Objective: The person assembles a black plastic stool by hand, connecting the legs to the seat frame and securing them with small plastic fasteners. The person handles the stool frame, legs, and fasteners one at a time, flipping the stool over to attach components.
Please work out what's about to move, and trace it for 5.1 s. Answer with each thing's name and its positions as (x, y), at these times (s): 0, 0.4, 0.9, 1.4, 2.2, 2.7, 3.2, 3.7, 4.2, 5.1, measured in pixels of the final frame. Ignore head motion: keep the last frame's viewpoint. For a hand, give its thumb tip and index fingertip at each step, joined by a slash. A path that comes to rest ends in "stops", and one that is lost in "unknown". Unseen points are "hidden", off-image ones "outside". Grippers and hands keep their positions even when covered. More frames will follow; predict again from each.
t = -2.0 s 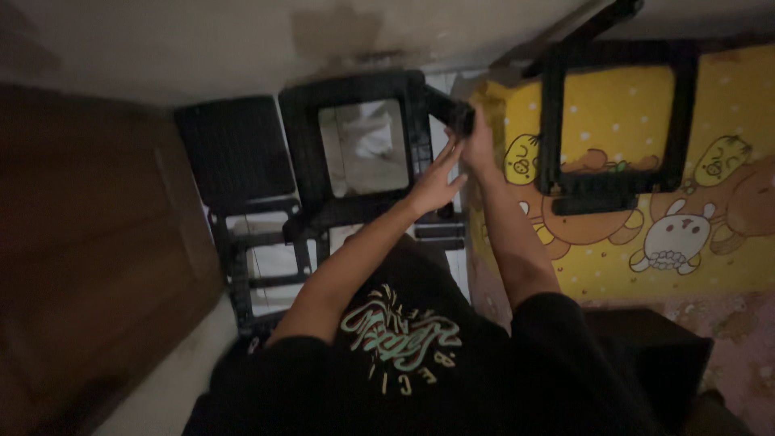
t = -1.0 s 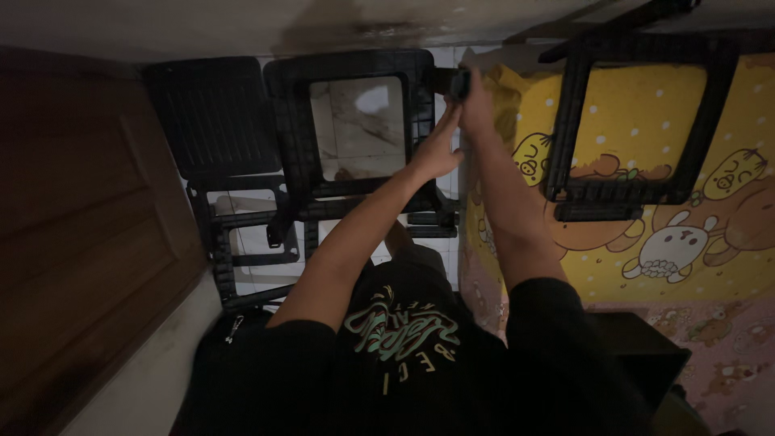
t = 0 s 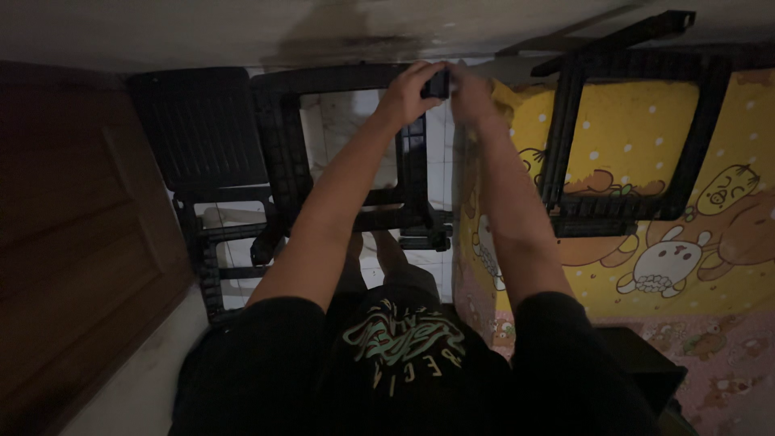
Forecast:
black plastic leg: (436, 84) (434, 79) (438, 84) (451, 74) (416, 99) (324, 106) (318, 108) (322, 98) (317, 104) (319, 88)
left hand: (437, 105)/(441, 62) (435, 99)/(437, 58) (434, 103)/(445, 61) (381, 111)/(370, 87) (347, 97)/(357, 95) (276, 127)/(278, 118) (262, 127)/(276, 133) (290, 138)/(293, 133) (296, 136)/(302, 133) (318, 84)/(314, 66)
right hand: (455, 91)/(443, 56) (448, 85)/(453, 59) (439, 103)/(450, 59) (460, 88)/(476, 45) (478, 68)/(470, 74) (348, 115)/(355, 76) (362, 73)/(369, 80) (337, 103)/(347, 72) (316, 112)/(324, 81) (309, 105)/(312, 74)

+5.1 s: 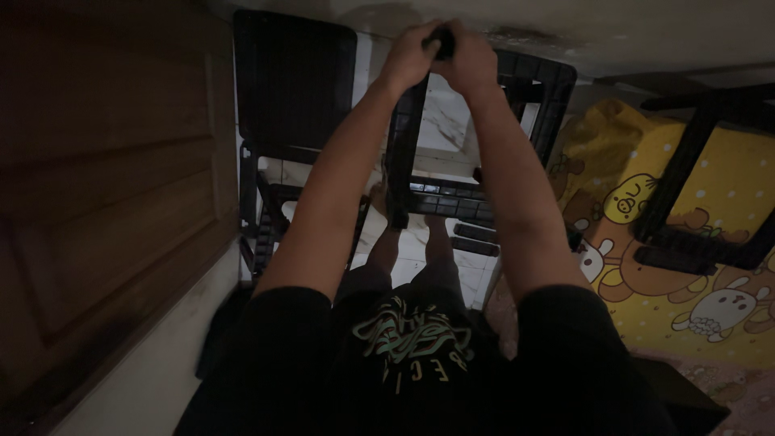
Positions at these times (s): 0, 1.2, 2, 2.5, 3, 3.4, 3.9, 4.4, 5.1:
black plastic leg: (441, 45) (414, 42) (414, 42) (410, 33) (405, 48) (402, 34) (390, 33) (381, 331) (381, 331)
left hand: (437, 41)/(439, 19) (393, 47)/(397, 46) (407, 27)/(409, 24) (398, 34)/(399, 30) (401, 90)/(393, 58) (400, 67)/(407, 62) (398, 64)/(392, 29) (367, 48)/(337, 29) (485, 122)/(496, 131)
right hand: (427, 62)/(444, 28) (405, 59)/(420, 21) (404, 44)/(418, 27) (402, 36)/(409, 24) (412, 72)/(428, 19) (403, 62)/(413, 10) (395, 56)/(398, 3) (399, 59)/(425, 9) (507, 144)/(506, 125)

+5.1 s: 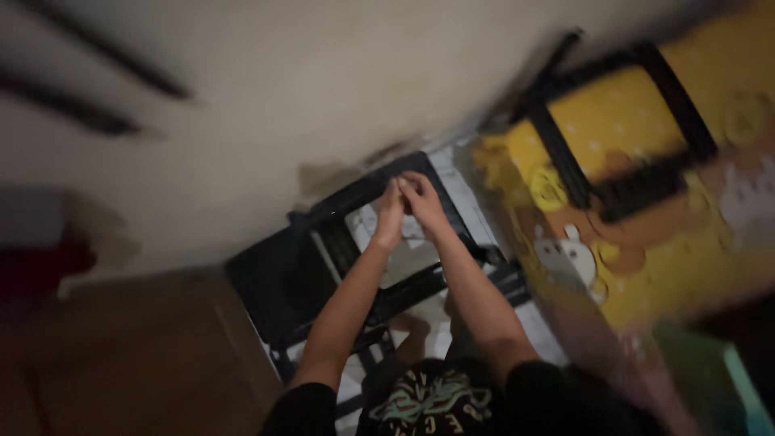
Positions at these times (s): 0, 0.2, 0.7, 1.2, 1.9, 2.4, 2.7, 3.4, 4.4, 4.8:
black plastic leg: (642, 195) (642, 195) (642, 195) (642, 195) (669, 267) (637, 196) (591, 171) (543, 119) (534, 147) (538, 156)
left hand: (393, 182)/(410, 183) (469, 208)/(478, 203) (634, 301)/(634, 300) (619, 332)/(613, 327) (644, 298)/(630, 295) (649, 243)/(643, 234) (588, 210)/(589, 218) (561, 201)/(542, 153) (589, 190)/(571, 167) (603, 200)/(578, 169)
right hand: (403, 182)/(403, 175) (481, 215)/(479, 202) (633, 302)/(628, 293) (620, 316)/(644, 306) (668, 295)/(683, 293) (667, 265)/(699, 257) (706, 202)/(708, 167) (623, 177)/(671, 104) (572, 158)/(575, 131) (571, 168)/(577, 138)

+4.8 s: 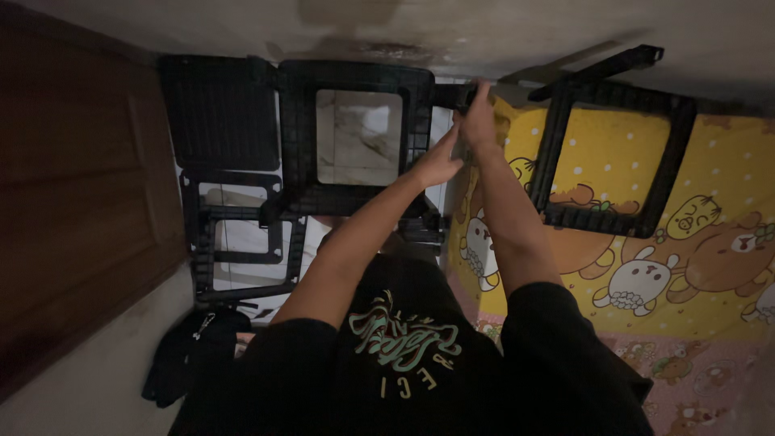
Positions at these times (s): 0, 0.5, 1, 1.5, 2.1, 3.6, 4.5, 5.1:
black plastic leg: (453, 96) (449, 95) (439, 92) (435, 82) (437, 86) hidden hidden hidden
left hand: (461, 161)/(456, 117) (458, 160)/(451, 120) (441, 142)/(436, 102) (441, 130)/(434, 99) (421, 149)/(418, 122) (253, 219)/(242, 192) (266, 215)/(256, 192) (311, 248)/(308, 251)
right hand: (456, 114)/(475, 82) (451, 111)/(466, 81) (441, 106)/(451, 73) (434, 97)/(444, 74) (430, 111)/(449, 59) (426, 206)/(426, 182) (424, 206)/(426, 186) (384, 244)/(387, 236)

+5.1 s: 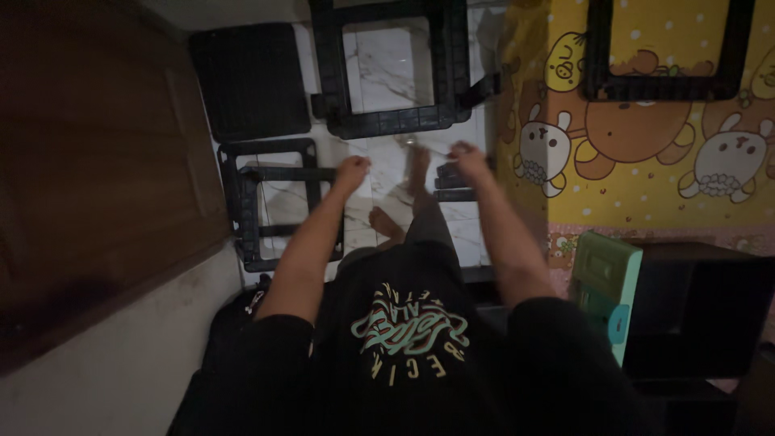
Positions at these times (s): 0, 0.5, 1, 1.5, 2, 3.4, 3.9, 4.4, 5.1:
black square frame with legs: (291, 218) (291, 218) (291, 218) (291, 218) (291, 218) (291, 218) (291, 218) (291, 218) (344, 202)
left hand: (371, 155)/(368, 161) (472, 192)/(473, 171) (485, 214)/(475, 190) (482, 231)/(500, 219) (452, 214)/(458, 198) (264, 178)/(281, 179) (346, 208)/(356, 210) (386, 228)/(379, 229) (369, 225)/(370, 239)
right hand: (447, 141)/(448, 136) (481, 166)/(455, 161) (506, 203)/(467, 184) (520, 234)/(471, 195) (418, 208)/(419, 210) (260, 189)/(224, 168) (353, 160)/(357, 163) (353, 175)/(350, 170) (343, 140)/(328, 117)

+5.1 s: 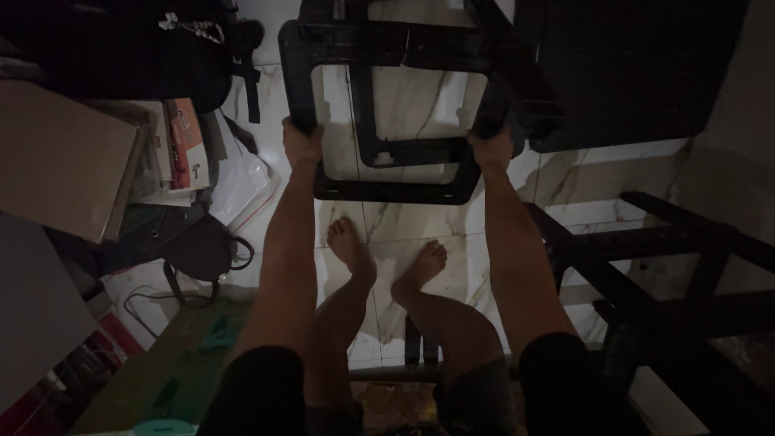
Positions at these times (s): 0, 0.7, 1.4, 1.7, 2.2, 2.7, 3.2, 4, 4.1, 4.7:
black square frame with legs: (397, 119) (250, 115) (191, 123) (195, 122) (196, 104) (212, 122) (202, 116) (311, 142) stops
flat black square frame: (430, 75) (430, 75) (430, 75) (430, 75) (430, 75) outside outside (553, 85) (601, 80) (772, 150)
left hand: (322, 127)/(292, 118) (220, 156)/(194, 161) (199, 172)/(181, 189) (211, 173)/(186, 189) (194, 155)/(167, 167) (185, 177)/(165, 184) (183, 191)/(175, 200) (381, 156)/(372, 150) (437, 144)/(407, 133) (578, 152)/(557, 123)
right hand: (468, 134)/(504, 120) (348, 87)/(359, 76) (280, 58)/(281, 21) (289, 53)/(285, 21) (349, 26)/outside (379, 65)/(379, 23) (364, 88)/(360, 53) (488, 178)/(494, 160) (507, 197)/(520, 172) (604, 290)/(647, 261)

